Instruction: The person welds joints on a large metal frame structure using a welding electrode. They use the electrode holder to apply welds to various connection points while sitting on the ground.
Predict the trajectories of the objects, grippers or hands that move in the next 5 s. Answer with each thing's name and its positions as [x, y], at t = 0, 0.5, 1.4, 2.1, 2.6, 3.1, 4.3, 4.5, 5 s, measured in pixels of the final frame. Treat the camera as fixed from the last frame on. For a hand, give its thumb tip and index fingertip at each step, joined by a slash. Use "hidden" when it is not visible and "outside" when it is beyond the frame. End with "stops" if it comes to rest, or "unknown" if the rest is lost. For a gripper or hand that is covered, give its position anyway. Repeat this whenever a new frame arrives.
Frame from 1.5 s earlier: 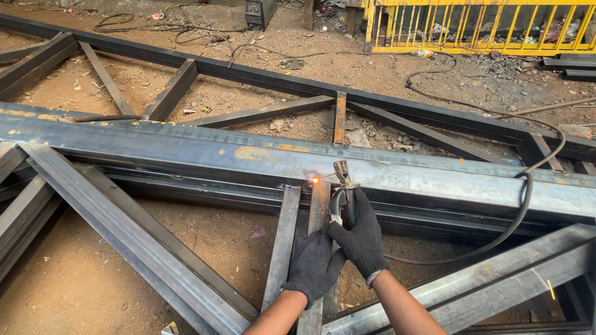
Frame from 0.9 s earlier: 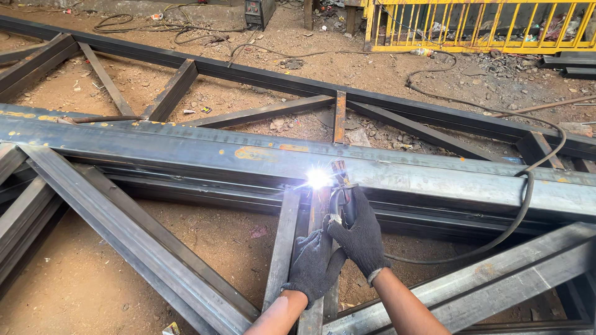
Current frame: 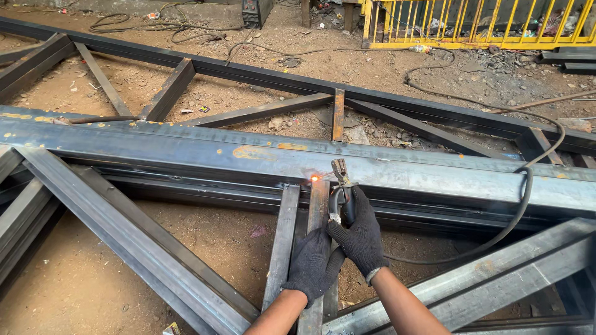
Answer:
left hand: [343, 250]/[335, 235] [343, 250]/[331, 243] [342, 250]/[335, 234] [332, 253]/[335, 223] [342, 250]/[333, 233] [343, 248]/[335, 236] [337, 251]/[332, 226] [339, 249]/[334, 231] [340, 249]/[333, 234]

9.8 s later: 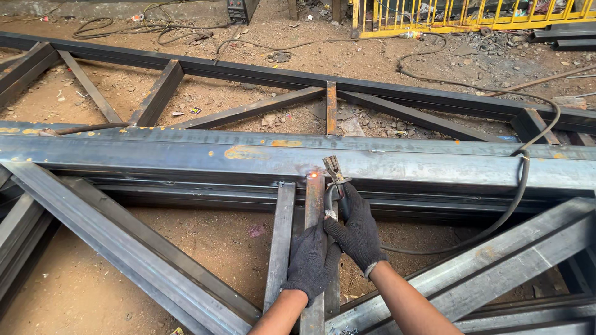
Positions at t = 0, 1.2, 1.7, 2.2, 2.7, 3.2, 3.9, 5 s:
left hand: [337, 244]/[332, 224] [336, 244]/[330, 224] [336, 244]/[331, 225] [336, 243]/[329, 221] [334, 246]/[328, 220] [336, 244]/[326, 215] [336, 245]/[323, 213] [348, 254]/[329, 222]

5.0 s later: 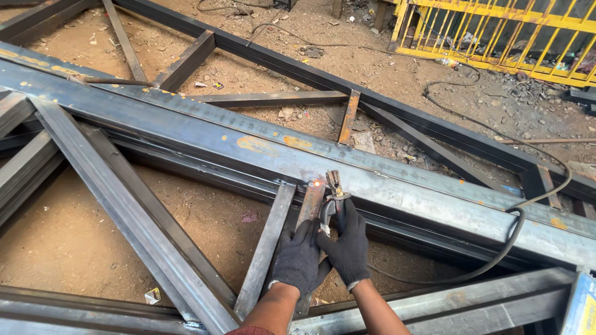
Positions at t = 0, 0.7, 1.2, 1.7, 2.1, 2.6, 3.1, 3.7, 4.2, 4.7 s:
right hand: [318, 232]/[349, 197] [320, 234]/[349, 199] [322, 236]/[352, 204] [320, 234]/[347, 201] [320, 235]/[353, 206] [319, 234]/[349, 202] [320, 235]/[349, 204] [321, 235]/[340, 204] [319, 232]/[347, 203] [320, 236]/[340, 206]

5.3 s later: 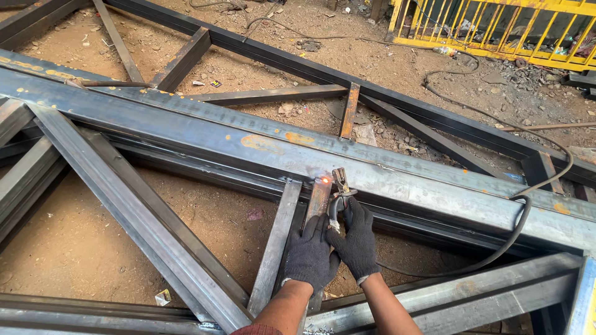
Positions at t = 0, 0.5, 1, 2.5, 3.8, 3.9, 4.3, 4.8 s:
left hand: [336, 254]/[328, 224] [337, 254]/[329, 226] [336, 256]/[329, 224] [333, 258]/[328, 223] [335, 254]/[327, 223] [337, 253]/[329, 232] [335, 259]/[329, 241] [335, 255]/[328, 225]

